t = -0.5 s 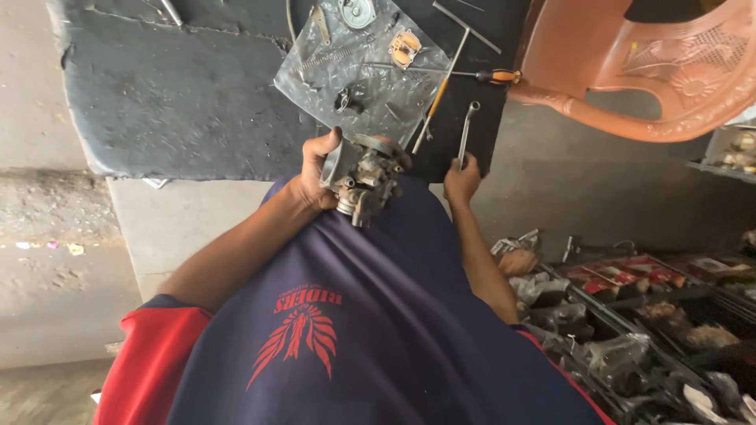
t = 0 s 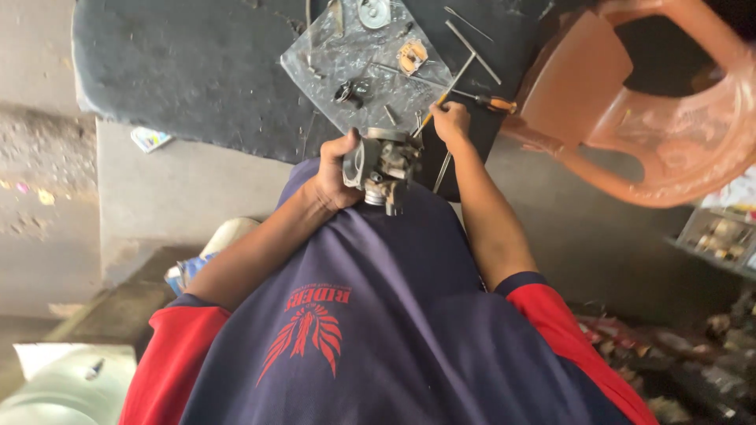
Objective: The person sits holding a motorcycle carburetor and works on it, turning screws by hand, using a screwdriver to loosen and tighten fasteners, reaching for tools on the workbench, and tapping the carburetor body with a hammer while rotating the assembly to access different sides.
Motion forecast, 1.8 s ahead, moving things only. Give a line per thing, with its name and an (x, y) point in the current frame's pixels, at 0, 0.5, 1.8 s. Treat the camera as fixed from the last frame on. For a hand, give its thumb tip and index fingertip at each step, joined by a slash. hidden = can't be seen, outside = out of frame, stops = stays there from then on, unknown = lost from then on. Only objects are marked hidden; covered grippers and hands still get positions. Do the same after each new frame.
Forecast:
metal motorcycle carburetor: (383, 168) (373, 169) (348, 120)
T-handle socket wrench with yellow sleeve: (445, 96) (538, 145) (484, 248)
left hand: (346, 128)/(398, 139) (334, 147)/(391, 134) (320, 109)/(355, 89)
right hand: (430, 103)/(437, 111) (510, 111)/(511, 102) (565, 219)/(534, 201)

